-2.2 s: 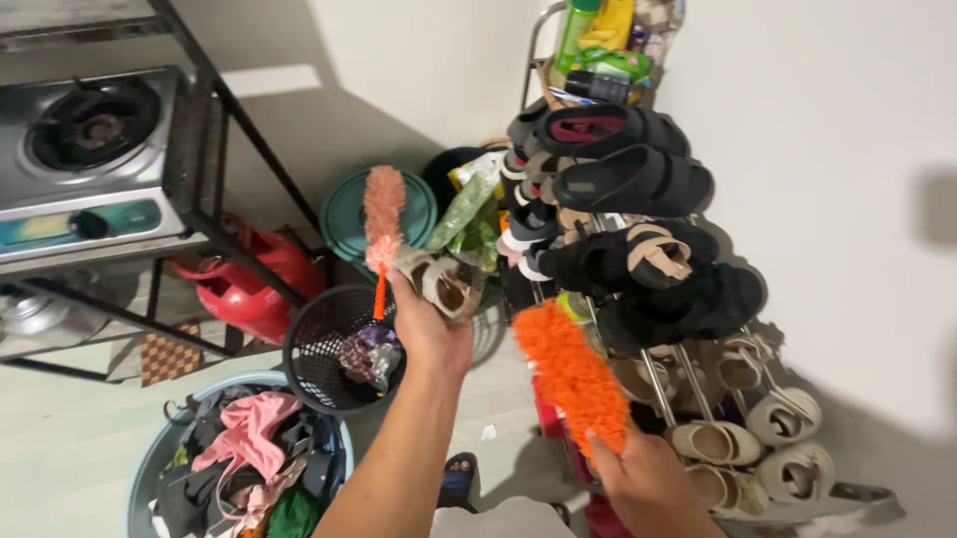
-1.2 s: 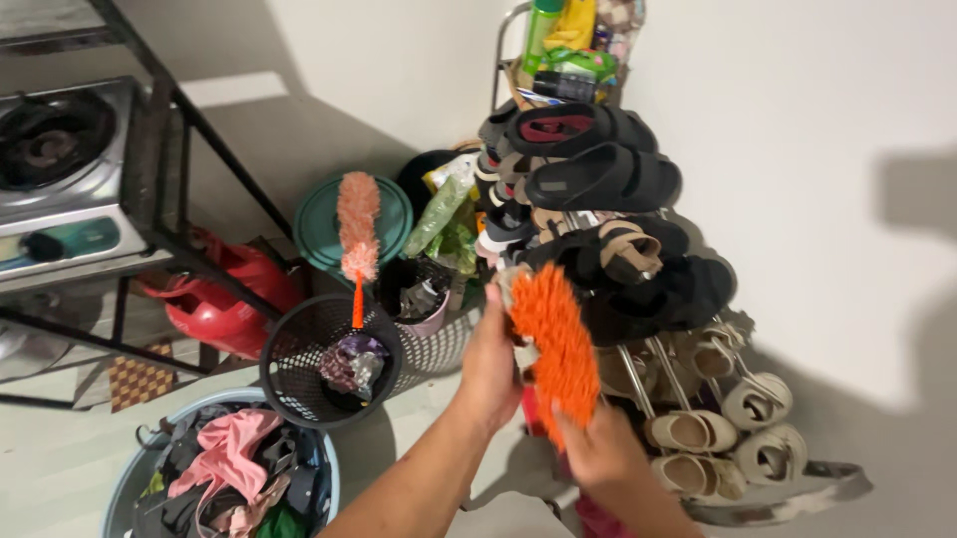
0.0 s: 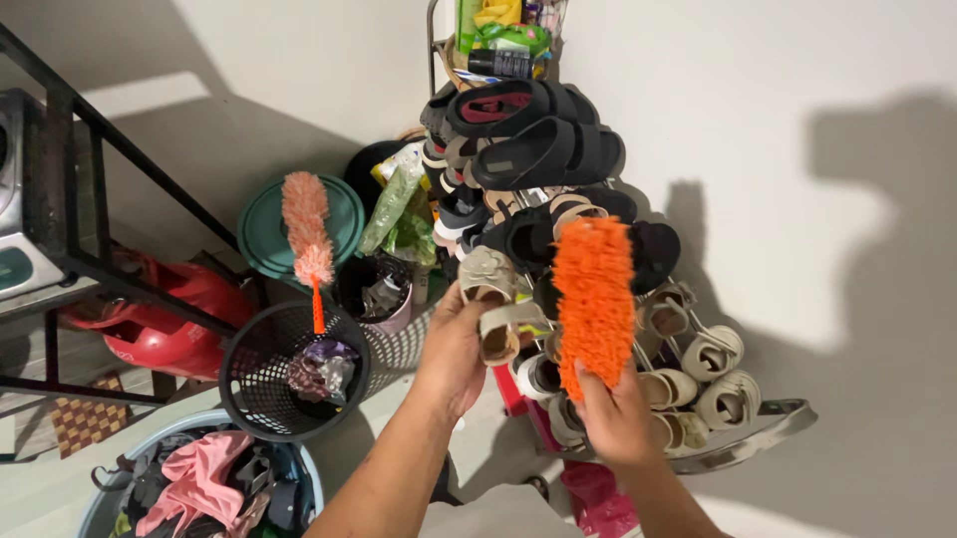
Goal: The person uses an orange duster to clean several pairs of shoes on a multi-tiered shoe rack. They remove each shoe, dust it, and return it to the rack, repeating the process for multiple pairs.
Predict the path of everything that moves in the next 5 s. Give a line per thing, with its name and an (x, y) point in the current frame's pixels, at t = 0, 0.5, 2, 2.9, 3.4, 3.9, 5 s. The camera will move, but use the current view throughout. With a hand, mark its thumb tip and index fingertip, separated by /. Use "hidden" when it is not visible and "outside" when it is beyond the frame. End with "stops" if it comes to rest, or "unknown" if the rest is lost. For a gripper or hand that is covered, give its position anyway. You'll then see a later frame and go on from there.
orange fluffy duster: (595, 306) (556, 331) (759, 264) (689, 257) (686, 272) (715, 268) (665, 302)
small cream strap shoe: (493, 303) (511, 321) (686, 304) (659, 291) (671, 299) (687, 301) (687, 301)
small cream strap shoe: (667, 312) (667, 312) (747, 340) (682, 327) (683, 337) (712, 331) (712, 331)
left hand: (489, 305)/(494, 276) (516, 312)/(533, 308) (687, 346)/(681, 303) (632, 301)/(642, 289) (647, 314)/(656, 289) (692, 309)/(686, 303) (589, 239)/(586, 213)
right hand: (582, 367)/(579, 347) (560, 394)/(552, 375) (759, 318)/(768, 301) (694, 305)/(717, 289) (685, 313)/(709, 296) (712, 299)/(723, 276) (667, 356)/(681, 334)

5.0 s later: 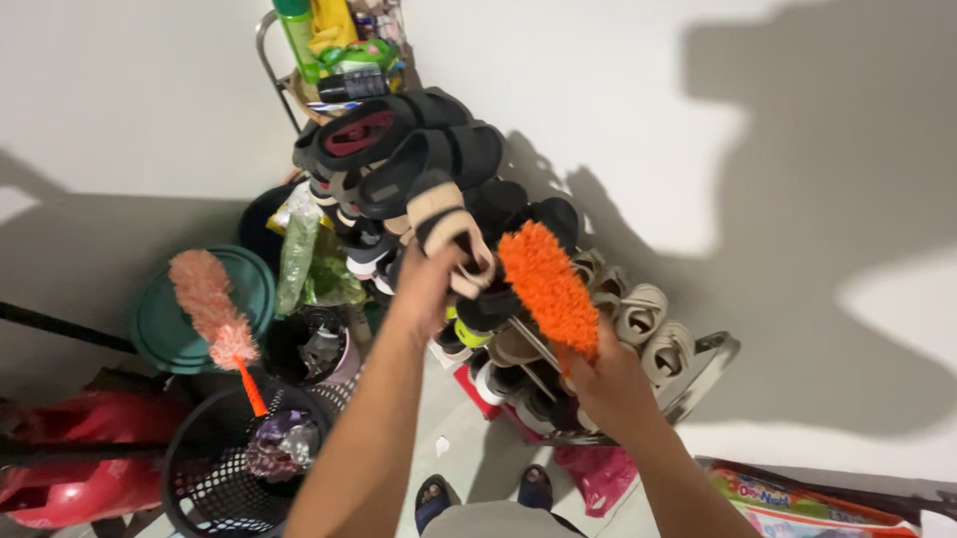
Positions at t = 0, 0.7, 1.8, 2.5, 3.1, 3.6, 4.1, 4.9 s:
orange fluffy duster: (550, 291) (495, 328) (558, 339) (493, 348) (514, 342) (471, 295) (466, 351) (493, 286)
black sandal with beige straps: (450, 236) (417, 315) (417, 308) (437, 278) (421, 283) (487, 362) (423, 284) (461, 360)
left hand: (461, 252)/(455, 224) (395, 301)/(428, 286) (372, 301)/(417, 286) (396, 277)/(437, 265) (365, 280)/(414, 262) (457, 324)/(465, 301) (411, 310)/(429, 291) (461, 321)/(493, 327)
right hand: (564, 345)/(576, 316) (515, 387)/(519, 353) (589, 398)/(591, 372) (504, 391)/(509, 384) (548, 396)/(561, 374) (518, 351)/(515, 308) (526, 391)/(511, 351) (538, 342)/(533, 319)

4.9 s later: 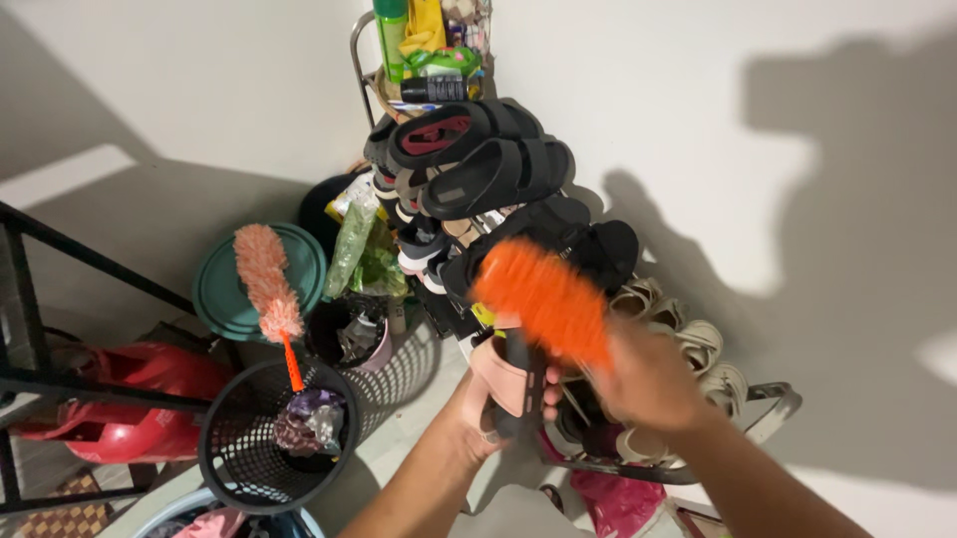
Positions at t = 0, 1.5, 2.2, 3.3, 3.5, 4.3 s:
orange fluffy duster: (547, 305) (565, 299) (665, 309) (697, 362) (703, 369) (664, 368)
black sandal with beige straps: (508, 374) (523, 318) (518, 342) (601, 359) (595, 359) (607, 358)
left hand: (510, 334)/(542, 345) (507, 291)/(522, 278) (501, 323)/(508, 309) (584, 335)/(584, 335) (568, 338)/(567, 341) (581, 341)/(583, 343)
right hand: (585, 367)/(583, 343) (578, 373)/(577, 341) (659, 363)/(655, 345) (700, 416)/(698, 398) (704, 419)/(701, 402) (669, 412)/(674, 404)

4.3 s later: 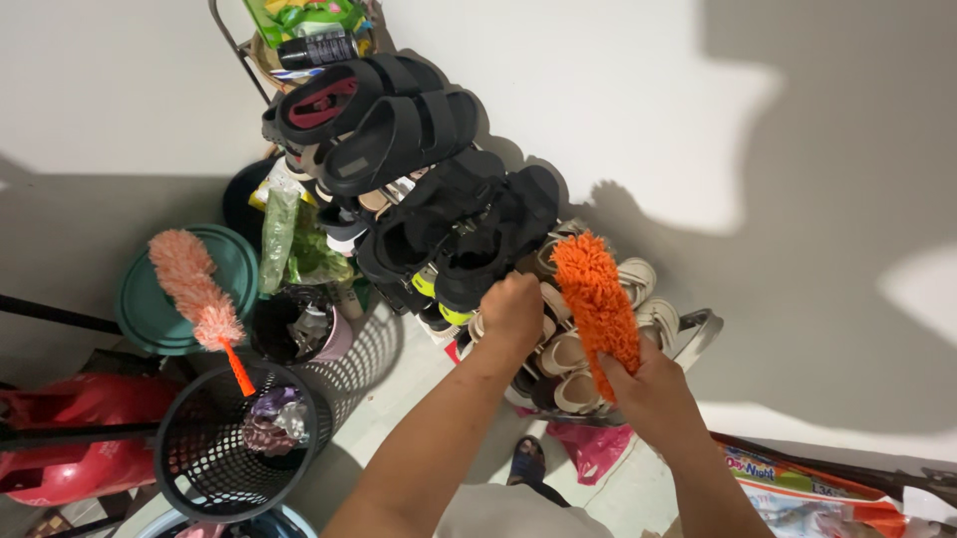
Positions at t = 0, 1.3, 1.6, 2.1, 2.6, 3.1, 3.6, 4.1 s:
orange fluffy duster: (598, 311) (522, 207) (515, 211) (523, 193) (593, 141) (554, 216) (410, 384) (406, 425)
black sandal with beige straps: (550, 309) (519, 331) stops
large black strap sandal: (498, 236) (460, 264) (472, 260) (469, 248) (482, 209) (388, 277) (232, 308) (231, 373)
large black strap sandal: (432, 215) (429, 218) (425, 213) (430, 212) (429, 211) (419, 215) (404, 219) (404, 219)
left hand: (525, 296)/(529, 298) (399, 245)/(374, 246) (386, 244)/(370, 243) (402, 247)/(372, 253) (406, 246)/(398, 248) (367, 273)/(432, 275) (234, 304)/(309, 278) (255, 377)/(315, 334)
right hand: (606, 354)/(614, 344) (482, 255)/(511, 212) (491, 263)/(520, 241) (508, 248)/(518, 245) (563, 216)/(560, 212) (509, 303)/(518, 288) (480, 432)/(470, 401) (458, 456)/(443, 427)

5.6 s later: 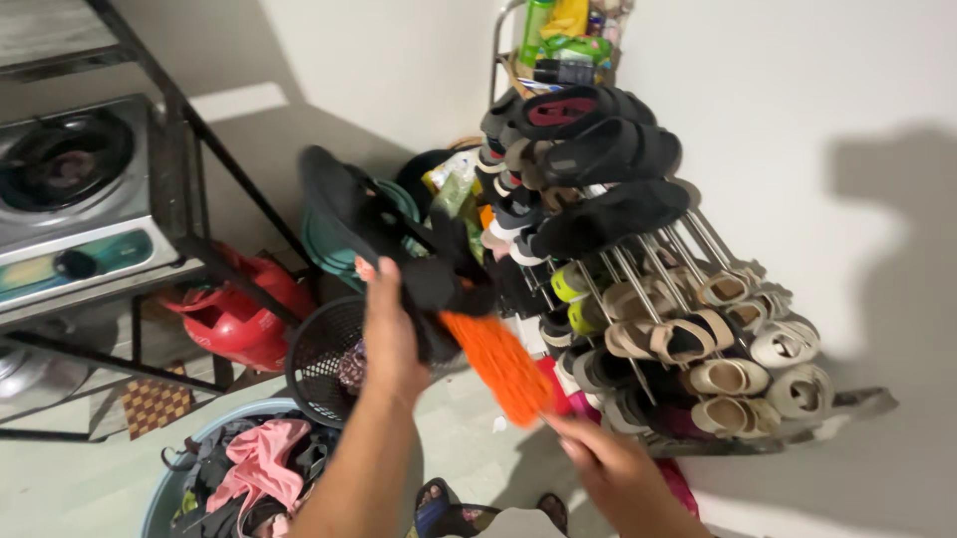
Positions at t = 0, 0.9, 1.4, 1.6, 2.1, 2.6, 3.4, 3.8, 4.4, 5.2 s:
orange fluffy duster: (501, 368) (574, 247) (495, 328) (594, 248) (547, 325) (542, 288) (557, 338) (541, 327) stops
large black strap sandal: (392, 251) (496, 285) (537, 277) (521, 307) (494, 319) (494, 369) (477, 327) (494, 362) (487, 381) (481, 340)
left hand: (389, 272)/(404, 252) (496, 351)/(433, 274) (506, 371)/(452, 293) (507, 380)/(460, 298) (461, 337)/(496, 338) (485, 349)/(504, 340) (477, 325)/(472, 311) (490, 336)/(495, 329) (492, 338)/(504, 318) (481, 331)/(501, 326)
right hand: (575, 449)/(557, 418) (614, 370)/(601, 330) (599, 402)/(581, 371) (633, 363)/(626, 357) (597, 440)/(591, 410) (599, 417)/(591, 384) (641, 425)/(629, 386) (615, 434)/(603, 398) (603, 449)/(594, 415) (592, 436)/(585, 404)

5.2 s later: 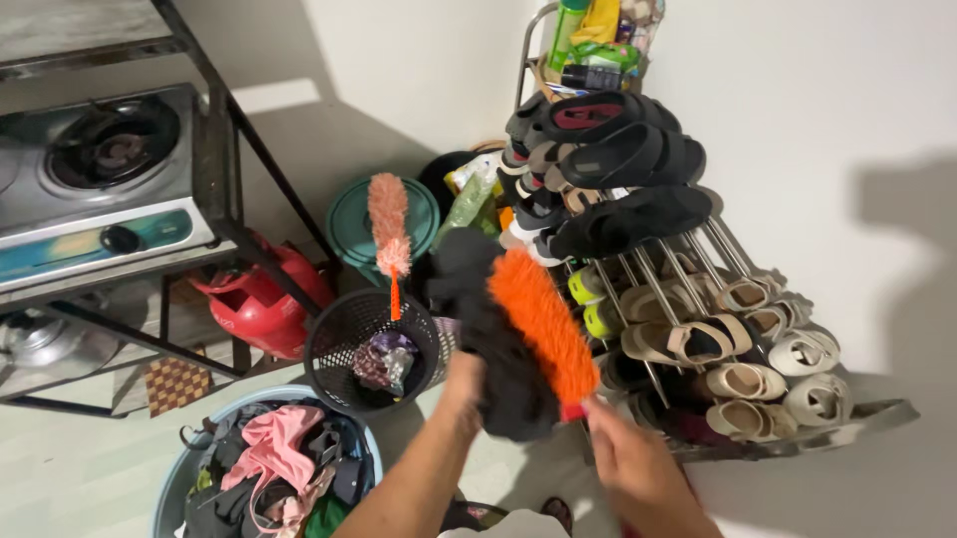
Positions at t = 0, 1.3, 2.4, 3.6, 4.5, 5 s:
orange fluffy duster: (544, 327) (577, 237) (562, 369) (528, 344) (739, 403) (808, 369)
large black strap sandal: (487, 335) (521, 370) (435, 291) (483, 300) (584, 298) (675, 297)
left hand: (488, 325)/(508, 322) (533, 368)/(534, 359) (451, 297)/(457, 290) (481, 319)/(484, 297) (580, 307)/(583, 304) (668, 287)/(655, 271)
right hand: (596, 432)/(589, 400) (619, 344)/(615, 319) (604, 482)/(603, 447) (579, 436)/(582, 416) (790, 501)/(785, 486) (829, 468)/(819, 460)

